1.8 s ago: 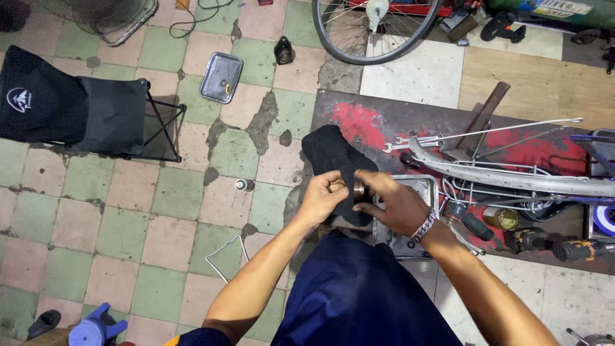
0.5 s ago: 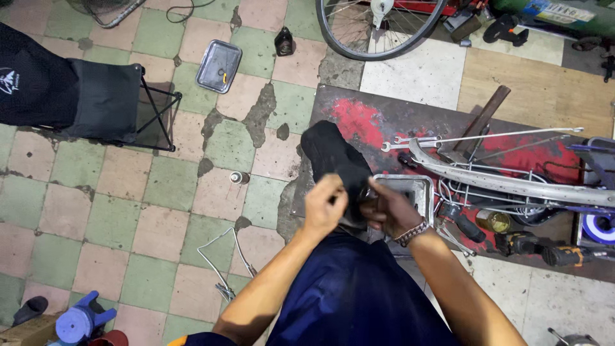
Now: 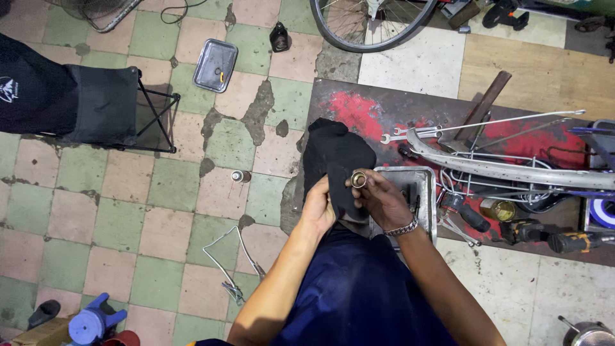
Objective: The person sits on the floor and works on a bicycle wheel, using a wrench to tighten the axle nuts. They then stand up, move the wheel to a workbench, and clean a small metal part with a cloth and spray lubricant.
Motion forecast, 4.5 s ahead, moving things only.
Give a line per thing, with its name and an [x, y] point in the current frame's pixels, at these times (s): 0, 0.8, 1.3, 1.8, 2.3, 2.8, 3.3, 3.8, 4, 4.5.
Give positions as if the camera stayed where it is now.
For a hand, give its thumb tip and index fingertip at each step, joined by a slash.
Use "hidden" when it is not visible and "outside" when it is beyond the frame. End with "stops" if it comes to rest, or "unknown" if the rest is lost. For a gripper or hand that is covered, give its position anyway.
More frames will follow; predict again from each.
black pleated cloth: [336, 161] [326, 163] [333, 158] [329, 155] [332, 151] [334, 139] [368, 120] [427, 95] [434, 77] [437, 69]
small round metal hub part: [358, 180] [348, 200] [346, 188] [350, 189] [341, 181] [365, 169] [400, 137] [531, 75] [498, 69] [433, 60]
left hand: [335, 177]/[344, 176] [336, 191]/[330, 189] [339, 184]/[343, 187] [343, 187]/[331, 190] [334, 183]/[336, 188] [346, 184]/[333, 186] [356, 169]/[353, 176] [373, 134]/[379, 133] [372, 127]/[376, 122] [372, 139]/[373, 134]
right hand: [371, 180]/[356, 172] [348, 177]/[346, 180] [339, 195]/[349, 174] [346, 181]/[347, 169] [338, 200]/[335, 167] [355, 169]/[354, 165] [367, 173]/[372, 146] [448, 120]/[461, 108] [440, 110]/[452, 100] [440, 104]/[455, 84]

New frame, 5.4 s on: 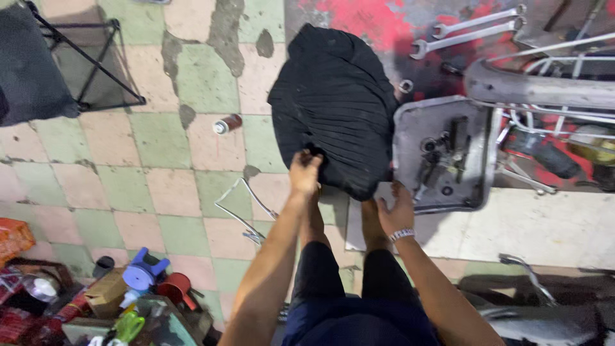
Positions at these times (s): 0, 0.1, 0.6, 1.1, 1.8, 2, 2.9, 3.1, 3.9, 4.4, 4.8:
black pleated cloth: [333, 111] [331, 113] [290, 85] [290, 85] [290, 85] [290, 85] [290, 85] [290, 85] [320, 102] [325, 102] [325, 106]
small caged ball bearing ring: hidden hidden hidden [405, 181] [329, 131] [347, 127] stops
red spray lubricant can: [228, 124] [228, 124] [228, 124] [228, 124] [228, 124] [228, 124] [224, 98] [239, 155] [355, 178] [365, 176] [364, 177]
left hand: [320, 155]/[312, 150] [319, 165]/[312, 160] [391, 181]/[391, 174] [400, 188]/[404, 178] [335, 141]/[324, 129] [300, 133]/[290, 116] [235, 112]/[220, 93] [232, 179]/[239, 156] [329, 149]/[324, 159] stops
right hand: [380, 198]/[394, 180] [387, 199]/[398, 183] [394, 210]/[399, 191] [394, 219]/[401, 209] [380, 207]/[388, 197] [336, 189]/[344, 175] [284, 179]/[290, 156] [263, 195]/[268, 152] [353, 180]/[376, 151] [356, 176]/[374, 146] [354, 175]/[374, 146]

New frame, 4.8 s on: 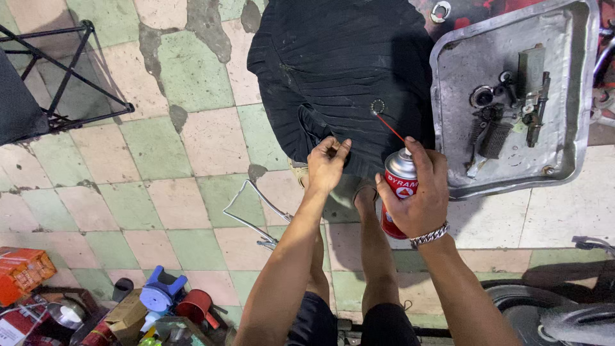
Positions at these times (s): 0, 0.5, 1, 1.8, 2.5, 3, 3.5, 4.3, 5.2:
black pleated cloth: [340, 82] [339, 88] [337, 88] [337, 89] [338, 87] [334, 75] [323, 81] [327, 92] [318, 93]
small caged ball bearing ring: [378, 107] [378, 107] [378, 107] [378, 107] [378, 107] [378, 107] [378, 107] [378, 107] [344, 148]
red spray lubricant can: [401, 191] [402, 185] [394, 194] [392, 196] [423, 68] outside outside outside [353, 13]
left hand: [348, 142]/[341, 155] [347, 147]/[340, 160] [347, 146]/[340, 159] [347, 148]/[339, 161] [336, 153]/[325, 159] [327, 143]/[333, 134] [326, 140]/[333, 140] [325, 154]/[333, 150] [345, 164]/[344, 157]
right hand: [379, 178]/[410, 139] [383, 172]/[414, 133] [376, 178]/[406, 139] [377, 180]/[407, 142] [405, 87]/[469, 37] [392, 18]/outside [386, 19]/outside [382, 0]/outside [353, 148]/[354, 136]

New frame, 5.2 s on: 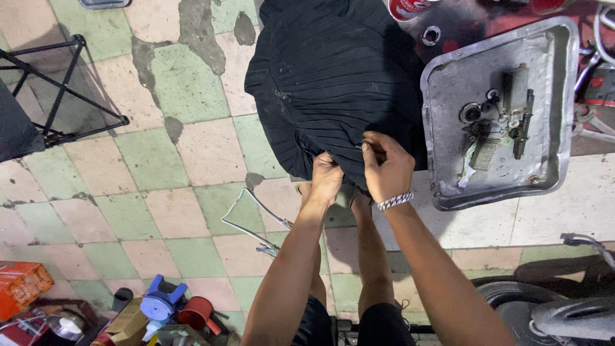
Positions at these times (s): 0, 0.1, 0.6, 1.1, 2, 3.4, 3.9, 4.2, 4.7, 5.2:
black pleated cloth: [333, 88] [329, 91] [336, 93] [340, 93] [342, 100] outside hidden hidden hidden hidden
small caged ball bearing ring: [362, 146] hidden hidden hidden hidden [388, 119] outside outside hidden hidden
left hand: [354, 160]/[353, 153] [351, 156]/[348, 149] [348, 165]/[347, 155] [354, 157]/[345, 153] [351, 169]/[351, 169] [407, 110]/[395, 102] outside outside unknown
right hand: [367, 145]/[368, 134] [372, 153]/[374, 138] [360, 183]/[371, 163] [363, 187]/[374, 166] [371, 192]/[380, 172] [612, 228]/[546, 168] outside outside unknown

